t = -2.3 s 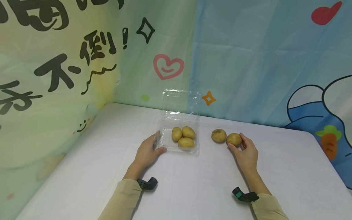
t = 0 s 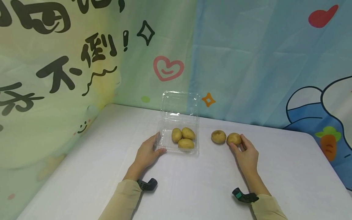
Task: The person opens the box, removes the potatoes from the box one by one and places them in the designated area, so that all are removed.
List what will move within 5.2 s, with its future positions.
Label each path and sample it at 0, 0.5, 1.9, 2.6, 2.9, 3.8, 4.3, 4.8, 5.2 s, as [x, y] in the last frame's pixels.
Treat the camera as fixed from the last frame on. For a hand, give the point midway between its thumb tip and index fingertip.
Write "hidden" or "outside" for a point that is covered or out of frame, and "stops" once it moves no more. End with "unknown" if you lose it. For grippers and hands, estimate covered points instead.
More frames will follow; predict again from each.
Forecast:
right hand: [238, 138] [238, 139] [240, 138] [240, 138] [241, 137] [213, 128] [188, 129] [182, 134] [181, 136]

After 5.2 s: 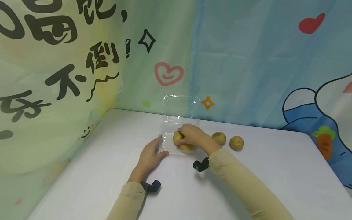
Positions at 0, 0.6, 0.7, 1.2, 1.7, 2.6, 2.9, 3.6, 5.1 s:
oval yellow potato: [178, 138] [175, 138] [175, 138] [173, 139] [169, 137] [168, 137] [170, 137] [170, 138] [178, 136]
right hand: [182, 138] [180, 140] [179, 140] [176, 139] [170, 136] [169, 136] [172, 137] [172, 137] [181, 135]

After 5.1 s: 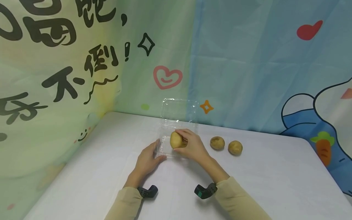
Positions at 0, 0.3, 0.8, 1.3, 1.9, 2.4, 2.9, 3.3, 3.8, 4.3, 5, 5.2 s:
oval yellow potato: [176, 140] [181, 143] [187, 144] [201, 146] [217, 151] [225, 151] [230, 151] [232, 150] [245, 149] [251, 152] stops
right hand: [179, 139] [183, 141] [190, 143] [204, 146] [220, 150] [228, 150] [233, 149] [235, 150] [248, 148] [254, 150] stops

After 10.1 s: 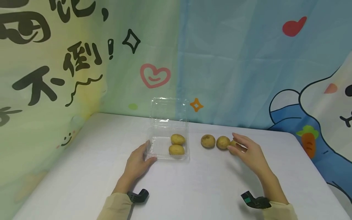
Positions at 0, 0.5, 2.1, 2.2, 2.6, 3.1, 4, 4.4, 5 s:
right hand: [233, 139] [217, 139] [184, 135] [183, 136] [182, 137] [181, 137] stops

